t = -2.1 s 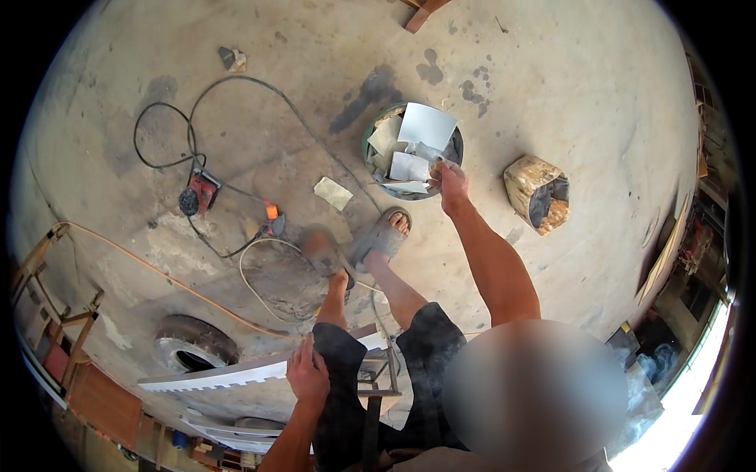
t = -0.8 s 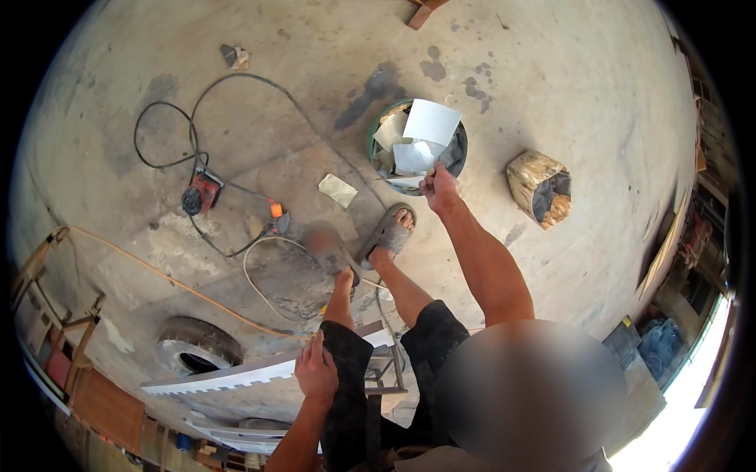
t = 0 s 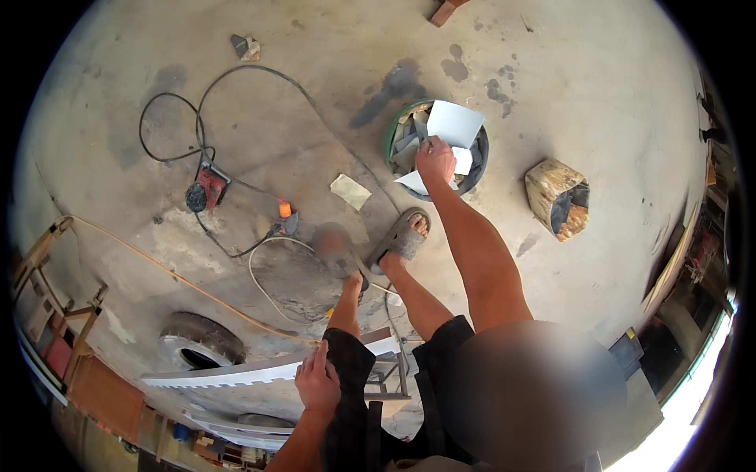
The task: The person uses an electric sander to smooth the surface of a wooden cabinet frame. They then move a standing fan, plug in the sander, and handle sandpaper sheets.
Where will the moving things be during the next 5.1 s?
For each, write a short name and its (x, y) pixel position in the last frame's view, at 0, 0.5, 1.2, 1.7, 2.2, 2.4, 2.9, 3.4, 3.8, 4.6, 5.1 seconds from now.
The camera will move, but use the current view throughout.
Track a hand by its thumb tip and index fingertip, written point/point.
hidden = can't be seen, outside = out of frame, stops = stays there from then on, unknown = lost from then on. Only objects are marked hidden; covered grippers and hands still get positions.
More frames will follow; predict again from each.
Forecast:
gray metal scraper blade: hidden hidden hidden hidden hidden hidden hidden hidden hidden (417, 168) (508, 174)
white plastic scraper card: hidden hidden hidden hidden hidden hidden hidden hidden hidden (429, 184) (465, 170)
cigarette: (317, 343) (320, 346) (321, 347) (322, 346) (323, 345) (324, 347) (324, 344) (324, 345) (324, 346) (324, 345) (375, 396)
left hand: (327, 363)/(325, 344) (330, 361)/(328, 342) (332, 362)/(330, 344) (333, 363)/(332, 345) (332, 363)/(331, 345) (332, 362)/(331, 345) (333, 362)/(332, 345) (332, 362)/(332, 346) (332, 361)/(331, 345) (332, 358)/(333, 343) (341, 355)/(334, 336)
right hand: (424, 143)/(426, 146) (454, 165)/(446, 154) (419, 153)/(425, 149) (415, 160)/(406, 145) (410, 163)/(403, 153) (418, 166)/(414, 158) (425, 174)/(415, 160) (419, 174)/(410, 159) (414, 156)/(407, 138) (439, 156)/(438, 148) (499, 193)/(499, 188)

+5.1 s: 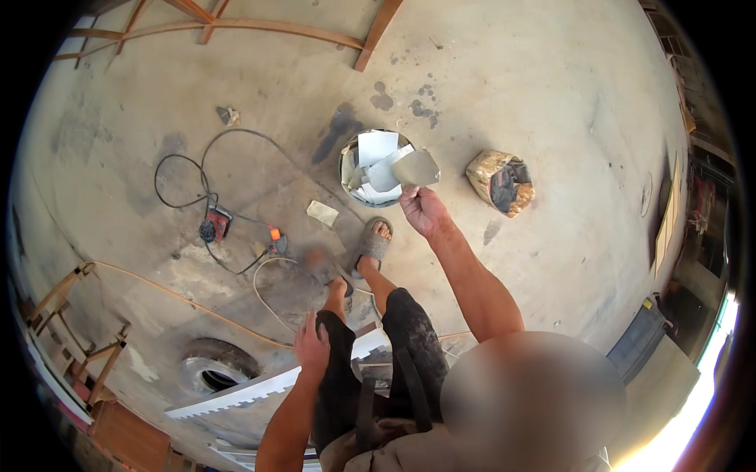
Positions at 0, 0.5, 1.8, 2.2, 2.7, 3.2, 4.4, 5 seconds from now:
gray metal scraper blade: (416, 168) (497, 270) (577, 329) (623, 341) (705, 344) (681, 399) (370, 372) (306, 370)
white plastic scraper card: (384, 173) (419, 291) hidden hidden hidden hidden hidden hidden
cigarette: (325, 322) (383, 308) hidden hidden hidden hidden hidden outside
left hand: (321, 327)/(313, 311) (416, 347)/(374, 278) unknown
right hand: (413, 182)/(411, 179) (473, 301)/(466, 290) (559, 360)/(568, 336) (587, 367)/(595, 331) (678, 389)/(704, 340) (680, 386)/(682, 344) (373, 386)/(364, 383) (309, 379)/(300, 378)

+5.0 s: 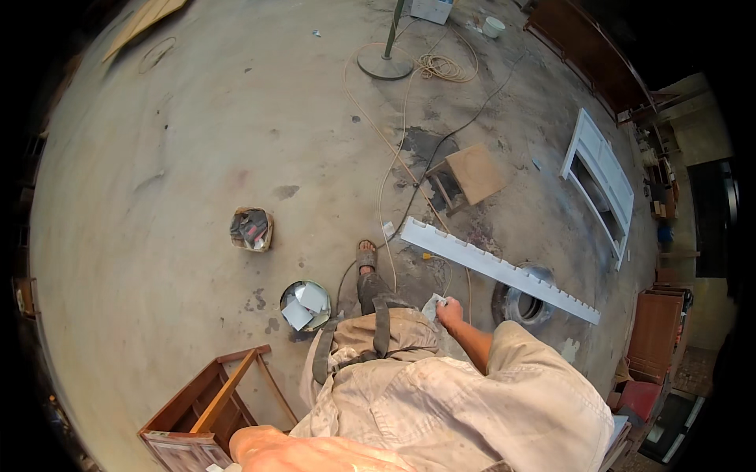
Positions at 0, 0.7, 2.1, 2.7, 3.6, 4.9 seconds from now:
gray metal scraper blade: (432, 307) (465, 273) (520, 115) (546, 139) (590, 73) (603, 84)
cigarette: (328, 196) (312, 145) hidden hidden hidden (588, 56)
left hand: outside (306, 145)/(307, 144) (423, 51)/(422, 53) (487, 31)/(486, 32) (523, 41)/(523, 42) (589, 58)/(587, 58)
right hand: (438, 303)/(443, 305) (471, 264)/(475, 266) (524, 112)/(525, 117) (547, 133)/(546, 140) (592, 73)/(593, 76) (604, 84)/(604, 86)

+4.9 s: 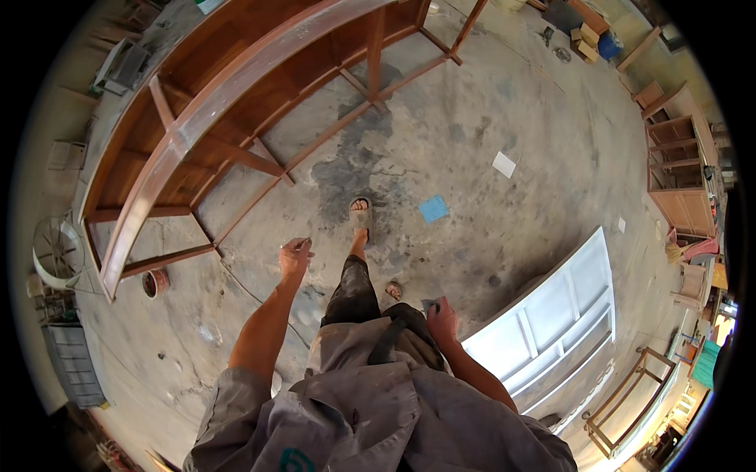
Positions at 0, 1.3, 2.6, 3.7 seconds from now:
gray metal scraper blade: (431, 307) (440, 259) (446, 253) (447, 262)
cigarette: (302, 243) (356, 172) (387, 176) hidden
left hand: (309, 243)/(309, 242) (359, 173)/(358, 173) (387, 178)/(387, 175) (382, 185)/(380, 183)
right hand: (433, 307)/(437, 304) (447, 261)/(446, 257) (454, 253)/(452, 253) (455, 265)/(454, 259)

